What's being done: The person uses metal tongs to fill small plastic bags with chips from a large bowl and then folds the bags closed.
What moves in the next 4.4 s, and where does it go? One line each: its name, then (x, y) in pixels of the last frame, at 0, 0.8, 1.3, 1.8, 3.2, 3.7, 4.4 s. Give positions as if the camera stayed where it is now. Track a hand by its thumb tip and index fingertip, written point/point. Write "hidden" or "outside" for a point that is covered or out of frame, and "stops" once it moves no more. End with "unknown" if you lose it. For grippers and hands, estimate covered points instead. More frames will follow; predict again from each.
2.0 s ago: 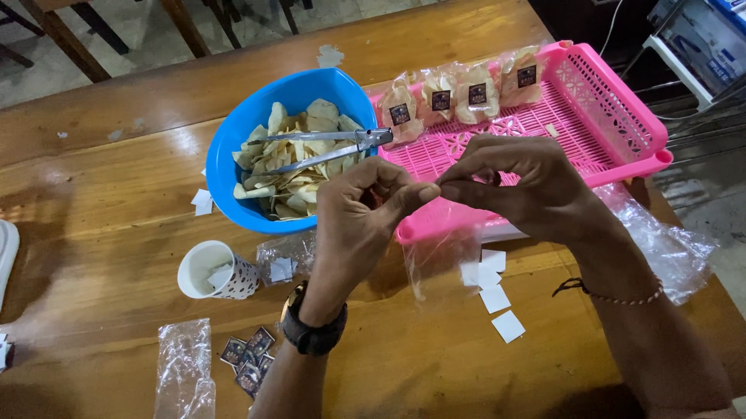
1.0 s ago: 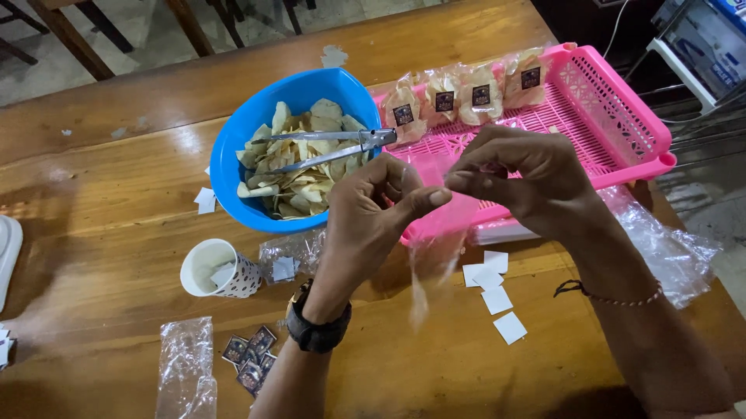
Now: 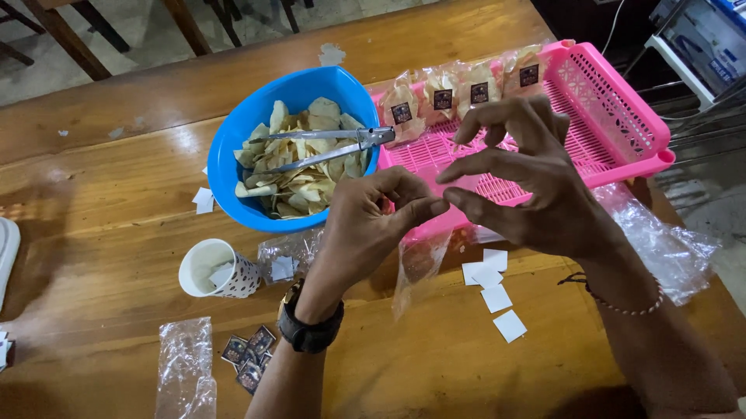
small clear plastic bag: (427, 242) (429, 251) (450, 213) (455, 202) (472, 189) (479, 184) (471, 225)
left hand: (445, 208)/(433, 205) (445, 222)/(443, 218) (436, 231)/(444, 190) (438, 225)/(435, 179) (416, 219)/(412, 217) (423, 226)/(428, 194) (445, 232)/(454, 216)
right hand: (446, 193)/(446, 177) (467, 244)/(455, 218) (473, 208)/(468, 199) (475, 188)/(463, 184) (507, 188)/(506, 198) (513, 187)/(520, 185) (502, 237)/(490, 222)

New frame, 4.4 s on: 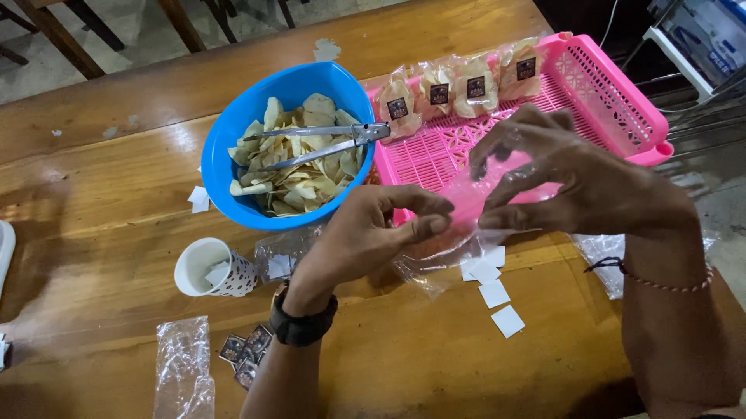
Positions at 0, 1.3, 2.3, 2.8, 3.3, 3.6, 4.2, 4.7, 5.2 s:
small clear plastic bag: (469, 221) (469, 216) (395, 250) (381, 262) (385, 262) stops
metal tongs: (324, 139) (324, 139) (324, 139) (317, 139) (379, 96) (376, 98) (378, 109) (395, 92) (389, 95)
left hand: (441, 229)/(451, 213) (465, 287)/(494, 185) (410, 281)/(420, 259) (396, 315)/(407, 291) (396, 311)/(412, 252) stops
right hand: (499, 234)/(487, 218) (489, 253)/(477, 255) (335, 169)/(326, 118) (313, 158)/(303, 115) (361, 113)/(385, 93) (356, 120)/(372, 94) (359, 135)/(365, 98) (428, 89)/(396, 90) (421, 123)/(373, 67)

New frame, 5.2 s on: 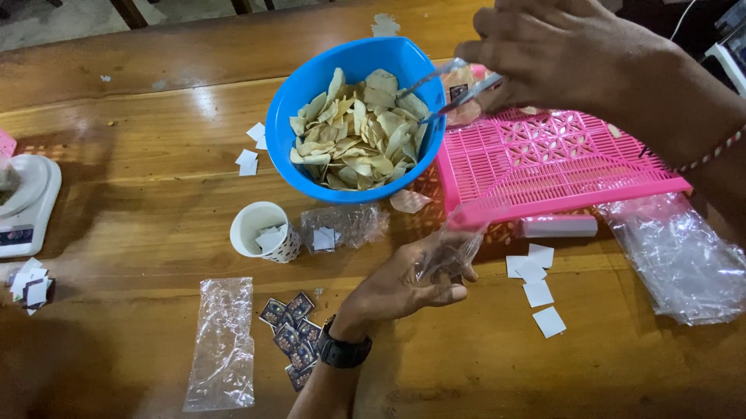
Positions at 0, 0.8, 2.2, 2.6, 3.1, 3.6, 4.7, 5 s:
small clear plastic bag: (453, 244) (448, 242) (433, 251) (443, 256) (429, 249) (429, 248) (445, 265) hidden
metal tongs: (472, 77) (459, 88) (619, 149) (502, 88) (559, 89) (474, 209) (485, 225) (479, 233)
pale chip slices: hidden (407, 127) (493, 179) (392, 95) (391, 118) stops
left hand: (464, 293)/(479, 237) (459, 289)/(475, 236) (441, 302)/(464, 260) (435, 267)/(470, 243) (453, 279)/(463, 239) (453, 269)/(461, 230) (435, 265)/(468, 268) (455, 279)/(446, 269)
right hand: (500, 109)/(464, 45) (460, 117)/(442, 83) (663, 163)/(614, 120) (494, 120)/(488, 79) (567, 120)/(555, 126) (484, 236)/(489, 226) (503, 249)/(502, 245) (503, 258)/(504, 253)

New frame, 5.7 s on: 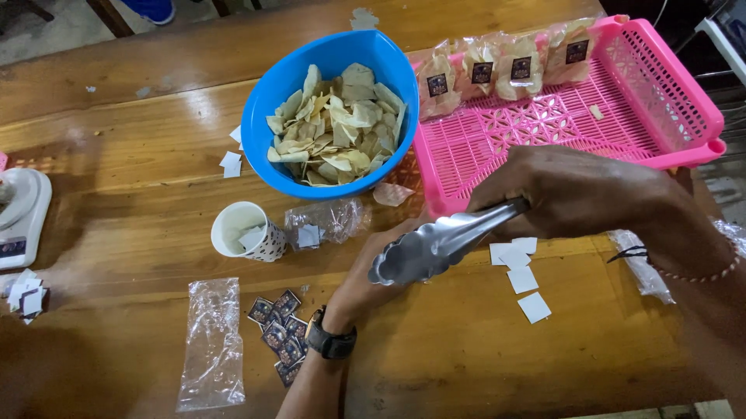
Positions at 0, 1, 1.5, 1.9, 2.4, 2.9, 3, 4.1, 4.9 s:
small clear plastic bag: hidden hidden (452, 244) (454, 247) (468, 247) (469, 227) (469, 227) (460, 229) (470, 242)
metal tongs: (464, 233) (490, 234) (464, 273) (474, 283) (489, 274) (500, 261) (500, 258) (491, 131) (426, 142)
left hand: (432, 263)/(442, 230) (439, 297)/(458, 218) (423, 309)/(476, 246) (434, 301)/(500, 264) (482, 294)/(513, 313) (457, 271)/(503, 233) (431, 249)/(502, 230) (445, 213)/(487, 224) (463, 292)/(477, 254)
right hand: (489, 245)/(475, 241) (519, 224)/(507, 238) (501, 245)/(485, 267) (513, 248)/(487, 273) (521, 241)/(497, 264) (544, 228)/(517, 253) (548, 225)/(522, 251) (510, 152)/(508, 156) (423, 164)/(430, 133)

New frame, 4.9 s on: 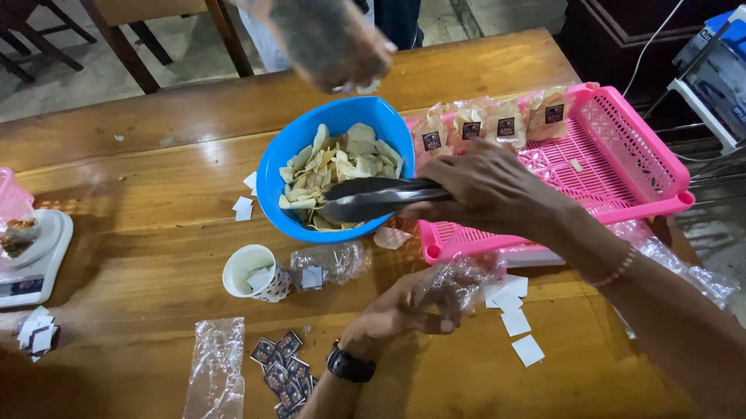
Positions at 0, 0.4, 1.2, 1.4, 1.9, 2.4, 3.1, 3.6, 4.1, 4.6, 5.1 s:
small clear plastic bag: (460, 282) (455, 280) (439, 274) (424, 272) (388, 259) (385, 260) (386, 263) (386, 262) (385, 264) stops
metal tongs: (420, 192) (362, 171) (414, 151) (411, 151) (449, 131) (497, 170) (496, 191) (496, 188) (498, 190) (507, 193) (510, 192)
large pale chip: hidden hidden hidden (358, 161) (357, 139) (398, 178) (391, 212) (394, 212) (394, 221) stops
left hand: (455, 328)/(467, 293) (450, 324)/(472, 278) (437, 316)/(459, 263) (431, 310)/(447, 259) (402, 288)/(414, 238) (401, 286)/(410, 233) (407, 283)/(407, 235) (406, 280)/(406, 250) (406, 276)/(411, 232) (401, 273)/(408, 232) (392, 262)/(401, 226)
right hand: (417, 211)/(424, 183) (347, 187)/(375, 176) (407, 178)/(410, 138) (404, 169)/(411, 142) (424, 151)/(455, 146) (505, 193)/(499, 163) (510, 224)/(488, 180) (516, 205)/(488, 197) (506, 219)/(505, 189) (544, 192)/(501, 206) (512, 217)/(517, 186)

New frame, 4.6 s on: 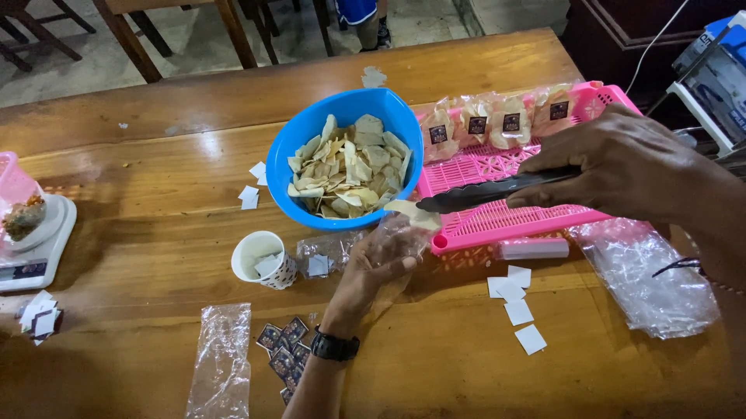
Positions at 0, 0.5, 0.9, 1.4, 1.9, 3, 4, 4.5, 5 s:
small clear plastic bag: (396, 254) (394, 256) (396, 253) (390, 244) (403, 240) (408, 239) (410, 253) (407, 257) (410, 245)
metal tongs: (519, 184) (523, 182) (515, 173) (452, 132) (507, 142) (435, 213) (438, 222) (427, 225) (461, 147)
large pale chip: (414, 213) (413, 208) (412, 204) (357, 165) stops
left hand: (414, 260)/(419, 222) (405, 249)/(412, 215) (414, 253)/(409, 207) (402, 240)/(397, 209) (428, 255)/(413, 214) (437, 254)/(420, 206) (442, 269)/(444, 232) (441, 277)/(445, 249) (432, 284)/(441, 240)
right hand: (555, 184)/(513, 197) (525, 206)/(529, 177) (511, 195)/(514, 155) (435, 154)/(458, 148) (518, 170)/(524, 166) (446, 230)/(447, 223) (449, 247)/(440, 238) (439, 248)/(430, 237) (462, 156)/(474, 159)

